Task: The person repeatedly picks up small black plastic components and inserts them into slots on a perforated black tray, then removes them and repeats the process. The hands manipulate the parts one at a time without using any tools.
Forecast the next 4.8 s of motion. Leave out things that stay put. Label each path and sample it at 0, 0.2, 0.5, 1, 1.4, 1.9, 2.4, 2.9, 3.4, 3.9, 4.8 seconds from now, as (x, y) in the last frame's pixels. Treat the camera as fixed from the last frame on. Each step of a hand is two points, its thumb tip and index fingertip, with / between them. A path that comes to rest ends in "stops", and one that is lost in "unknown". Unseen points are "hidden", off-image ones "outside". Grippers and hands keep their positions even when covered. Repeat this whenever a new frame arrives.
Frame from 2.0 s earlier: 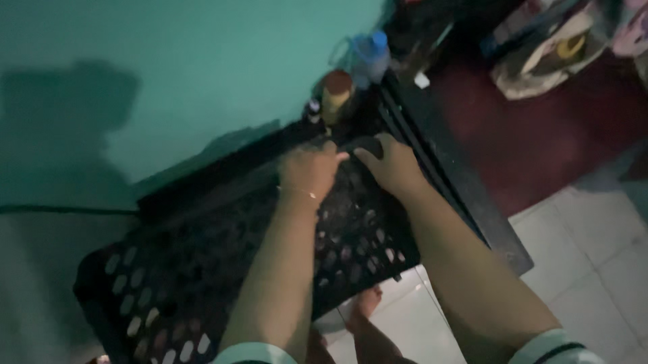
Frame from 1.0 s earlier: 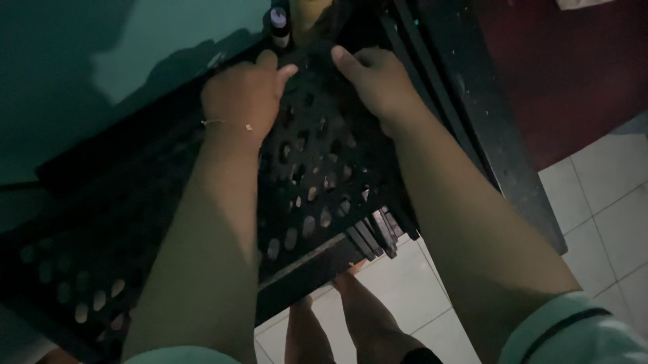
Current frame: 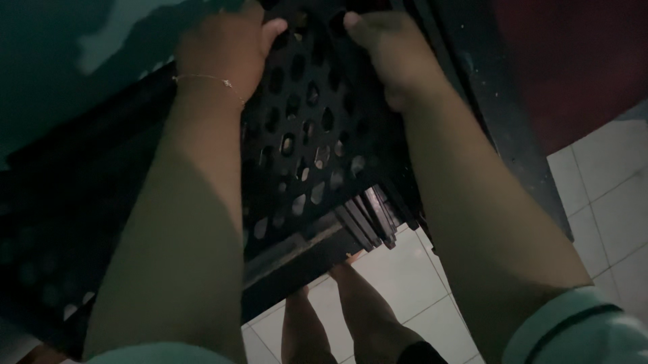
black perforated plastic shelf tray: (197, 182) (188, 182) (184, 196) (187, 191) (190, 188) (192, 185) (195, 179) (203, 168) (211, 151) (202, 143) (209, 150)
left hand: (277, 22)/(251, 25) (263, 17)/(240, 15) (256, 26)/(231, 20) (256, 22)/(232, 16) (256, 24)/(230, 25) (257, 31)/(230, 16) (309, 58)/(289, 7) (356, 81)/(323, 34) (397, 115)/(342, 46) (365, 150)/(361, 88) (350, 132)/(358, 86)
right hand: (354, 23)/(344, 25) (348, 11)/(341, 14) (328, 23)/(330, 30) (332, 10)/(329, 15) (327, 14)/(324, 31) (327, 10)/(323, 22) (341, 13)/(339, 23) (353, 14)/(349, 8) (355, 12)/(346, 5) (362, 7)/outside (364, 48)/(373, 28)

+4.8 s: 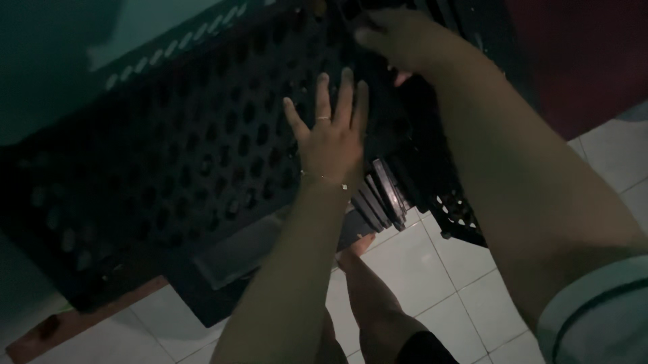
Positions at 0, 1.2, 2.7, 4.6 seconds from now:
black perforated plastic shelf tray: (208, 147) (209, 173) (198, 139) (178, 123)
left hand: (352, 127)/(360, 79) (358, 64)/(335, 1) (202, 139)/(145, 102) (32, 146)/outside
right hand: (366, 39)/(375, 18) (400, 141)/(398, 105) (237, 117)/(199, 72) outside

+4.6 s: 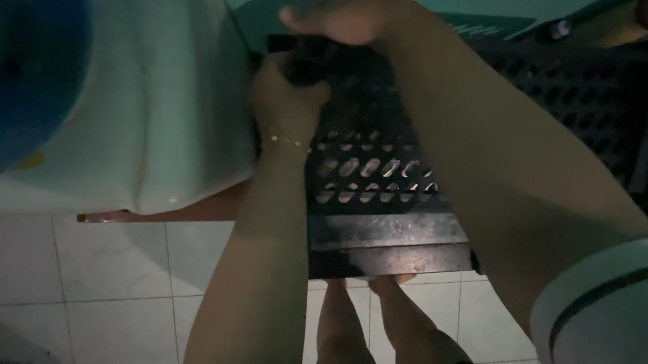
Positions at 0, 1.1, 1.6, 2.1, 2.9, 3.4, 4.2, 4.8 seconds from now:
black perforated plastic shelf tray: (471, 126) (473, 158) (478, 160) (473, 158) (471, 157) (464, 149) (435, 142) (444, 147)
left hand: (325, 82)/(298, 55) (302, 89)/(299, 85) (315, 104)/(303, 94) (289, 181)/(286, 177) (293, 210)/(289, 195) (295, 204)/(291, 190) (288, 210)/(286, 190) (288, 218)/(298, 208)
right hand: (285, 23)/(300, 12) (302, 76)/(312, 75) (289, 82)/(306, 59) (331, 194)/(320, 154) (321, 244)/(291, 202) (322, 235)/(295, 196) (322, 225)/(302, 210) (326, 235)/(305, 210)

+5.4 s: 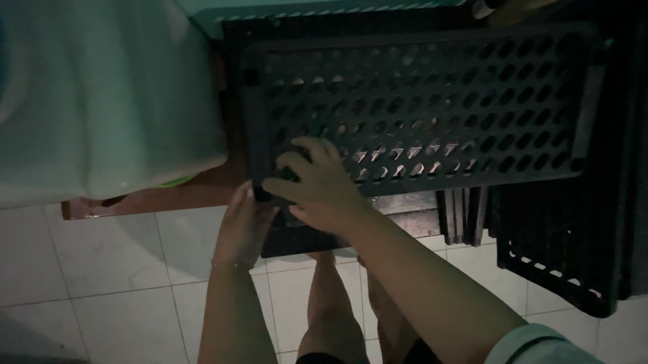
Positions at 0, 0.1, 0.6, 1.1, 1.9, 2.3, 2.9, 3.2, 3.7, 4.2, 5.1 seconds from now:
black perforated plastic shelf tray: (415, 113) (417, 113) (413, 113) (412, 118) (368, 128) (370, 136) stops
black square plastic post: hidden hidden hidden hidden hidden hidden (473, 225) (484, 233) outside outside outside
left hand: (247, 187)/(265, 178) (245, 182)/(261, 174) (319, 162)/(301, 122) (323, 164)/(304, 124) (481, 181)/(486, 138) (498, 217)/(508, 188) (461, 254)/(458, 218) (472, 243)/(469, 220) (644, 224)/(623, 181) outside outside
right hand: (290, 205)/(268, 186) (291, 206)/(268, 186) (285, 202)/(286, 144) (302, 206)/(291, 148) (484, 178)/(498, 140) (510, 210)/(532, 191) (459, 229)/(469, 214) (470, 236)/(486, 219) (613, 224)/(637, 207) outside outside

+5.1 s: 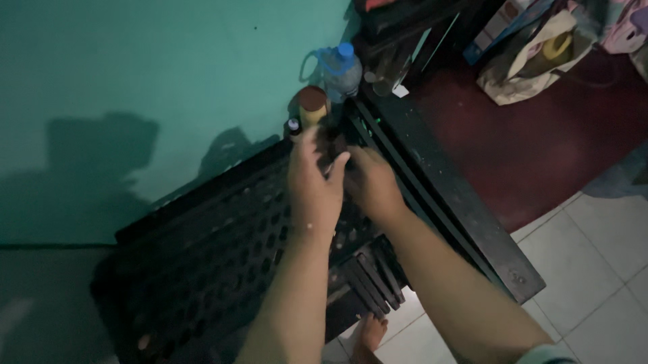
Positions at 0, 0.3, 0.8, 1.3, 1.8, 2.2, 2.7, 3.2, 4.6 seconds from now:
black square plastic post: (336, 152) (347, 135) (354, 125) (359, 135) (361, 144) (364, 141) (348, 148) stops
left hand: (347, 155)/(317, 128) (354, 142)/(336, 120) (357, 141)/(340, 116) (362, 145)/(348, 122) (362, 154)/(349, 136) (362, 152)/(350, 136) (360, 182)/(343, 158) (404, 260)/(397, 242) (386, 287)/(380, 271)
right hand: (343, 173)/(347, 151) (341, 152)/(350, 143) (340, 151)/(348, 136) (342, 156)/(353, 147) (349, 163)/(357, 159) (352, 158)/(356, 156) (365, 188)/(369, 159) (413, 260)/(411, 249) (393, 273)/(394, 264)

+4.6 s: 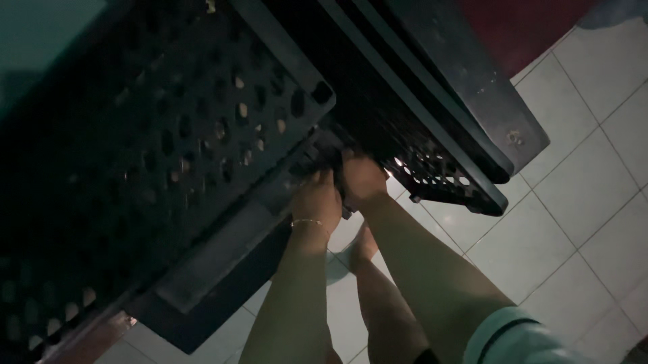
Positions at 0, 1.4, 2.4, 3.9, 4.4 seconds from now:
black square plastic post: (340, 180) (358, 85) (345, 105) (367, 72) (367, 72)
left hand: (333, 188)/(327, 168) (314, 113)/(335, 51) (319, 107)/(323, 97) (340, 199)/(336, 176) (339, 193)/(330, 172)
right hand: (346, 169)/(349, 157) (337, 97)/(372, 47) (324, 112)/(342, 76) (342, 188)/(351, 169) (343, 192)/(348, 177)

